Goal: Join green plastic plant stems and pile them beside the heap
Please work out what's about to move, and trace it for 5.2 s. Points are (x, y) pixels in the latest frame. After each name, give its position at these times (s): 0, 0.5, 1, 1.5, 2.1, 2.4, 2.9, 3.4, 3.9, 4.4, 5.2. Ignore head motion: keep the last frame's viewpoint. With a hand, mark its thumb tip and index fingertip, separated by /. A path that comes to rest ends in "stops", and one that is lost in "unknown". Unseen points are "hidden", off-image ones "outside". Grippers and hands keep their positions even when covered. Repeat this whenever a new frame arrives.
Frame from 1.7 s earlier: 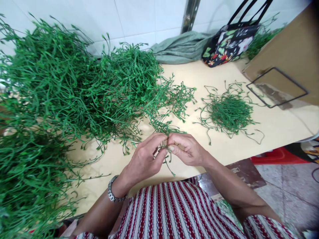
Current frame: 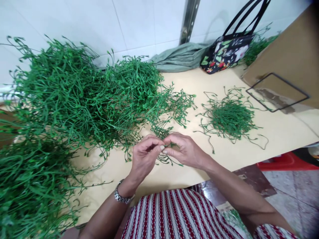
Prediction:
branched green plastic sprig: (164, 152) (164, 152) (163, 162) (164, 150) (166, 148) (166, 149) (166, 154) (168, 164) (162, 145) (162, 145) (160, 147)
left hand: (164, 146)/(165, 146) (160, 149)/(164, 156) (170, 156)/(162, 163) (162, 148)/(164, 151) (163, 145)/(170, 144) (163, 147)/(171, 147) (169, 157)/(166, 157) (172, 164)/(167, 170) (165, 148)/(166, 140) (160, 145)/(163, 140) (157, 143)/(161, 146)
right hand: (162, 150)/(162, 147) (168, 149)/(170, 153) (166, 154)/(170, 159) (226, 110)/(224, 108) (163, 151)/(164, 148) (164, 153)/(171, 155) (167, 154)/(169, 156) (169, 162)/(174, 167) (166, 146)/(163, 145) (160, 149)/(161, 146) (163, 147)/(164, 148)

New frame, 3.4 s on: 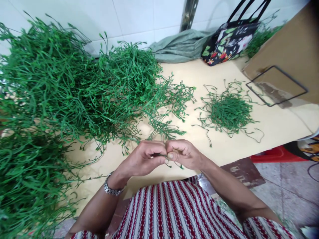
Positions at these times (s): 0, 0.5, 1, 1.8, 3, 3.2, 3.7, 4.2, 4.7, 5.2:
branched green plastic sprig: (166, 157) (160, 139) (160, 138) (158, 140) (147, 143) (147, 143) (136, 127) (150, 129) (148, 137) (151, 142)
single green plastic stem: hidden hidden hidden (165, 145) (166, 158) (223, 104) hidden hidden hidden hidden
left hand: (170, 158)/(165, 164) (163, 142)/(164, 133) (158, 138)/(162, 133) (155, 137)/(159, 139) (150, 139)/(148, 137) (150, 132)/(149, 134) (139, 122)/(138, 122) (149, 129)/(149, 124) (147, 137)/(151, 129) (147, 145)/(150, 149)
right hand: (168, 156)/(172, 160) (164, 139)/(161, 139) (158, 142)/(159, 140) (161, 140)/(162, 142) (162, 148)/(164, 151) (230, 98)/(220, 96) (227, 101)/(229, 90) (149, 133)/(155, 137) (151, 138)/(150, 135) (152, 145)/(154, 148)

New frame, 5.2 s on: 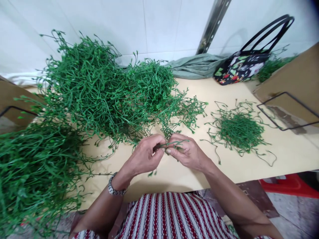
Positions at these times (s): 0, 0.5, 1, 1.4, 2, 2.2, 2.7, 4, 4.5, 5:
branched green plastic sprig: (165, 146) (165, 158) (170, 166) (172, 163) (166, 148) (167, 150) (166, 152) (170, 149) (157, 139) (149, 129)
left hand: (161, 148)/(164, 152) (162, 156)/(162, 163) (163, 163)/(157, 175) (166, 162)/(160, 175) (169, 147)/(169, 151) (171, 150)/(170, 151) (169, 152)/(167, 157) (165, 148)/(165, 155) (159, 139)/(163, 139) (152, 132)/(152, 132)
right hand: (166, 148)/(167, 152) (170, 158)/(171, 162) (174, 165)/(178, 167) (171, 156)/(178, 165) (169, 148)/(165, 154) (169, 150)/(168, 156) (171, 154)/(169, 159) (175, 154)/(173, 159) (230, 127)/(226, 115) (224, 120)/(219, 118)

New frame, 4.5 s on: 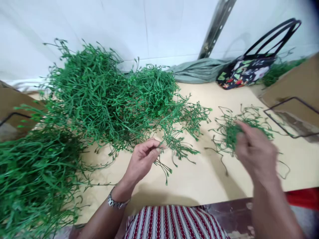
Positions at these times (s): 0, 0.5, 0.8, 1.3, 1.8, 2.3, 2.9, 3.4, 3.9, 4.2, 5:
branched green plastic sprig: (159, 149) (151, 139) (164, 147) (163, 155) (163, 160) (164, 159) (163, 155) (171, 149) (179, 167) (181, 173) (156, 142)
left hand: (162, 149)/(165, 150) (154, 143)/(153, 142) (161, 149)/(166, 152) (166, 159)/(162, 159) (167, 166)/(160, 168) (160, 163)/(162, 169) (161, 157)/(156, 163) unknown
right hand: (238, 137)/(233, 124) (231, 130)/(226, 127) (164, 154)/(160, 153) (165, 158)/(164, 159) (166, 163)/(165, 165) (167, 164)/(168, 167) (167, 164)/(171, 168) (173, 161)/(171, 157) (179, 175)/(183, 174) (181, 178)/(191, 182) unknown

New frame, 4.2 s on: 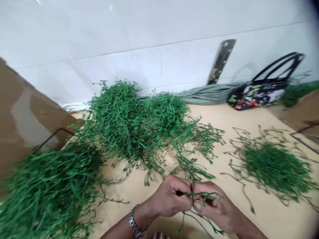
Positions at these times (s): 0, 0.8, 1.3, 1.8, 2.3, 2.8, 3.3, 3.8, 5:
branched green plastic sprig: (193, 197) (168, 160) (177, 167) (180, 175) (180, 173) (184, 181) (194, 191) (173, 169) (184, 177)
left hand: (187, 206)/(179, 205) (175, 167)/(174, 165) (184, 173)/(181, 173) (184, 177)/(181, 182) (178, 181)/(174, 187) (183, 191)/(170, 195) (189, 191)/(179, 200) (179, 170)/(180, 179) (187, 180)/(187, 175)

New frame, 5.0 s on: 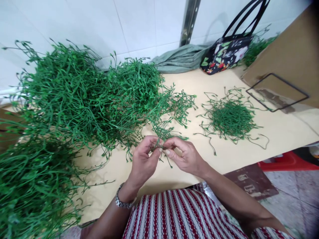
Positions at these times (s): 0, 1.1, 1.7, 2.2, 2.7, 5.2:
branched green plastic sprig: (159, 147) (167, 157) (151, 151) (154, 150) (153, 152) (163, 139)
left hand: (162, 148)/(162, 144) (162, 155)/(168, 157) (158, 150)/(157, 150) (163, 150)/(160, 149) (161, 152)/(161, 151) unknown
right hand: (165, 151)/(164, 149) (171, 155)/(168, 160) (224, 115)/(220, 116) (166, 151)/(161, 141) (164, 151)/(162, 152) (170, 136)/(167, 139)

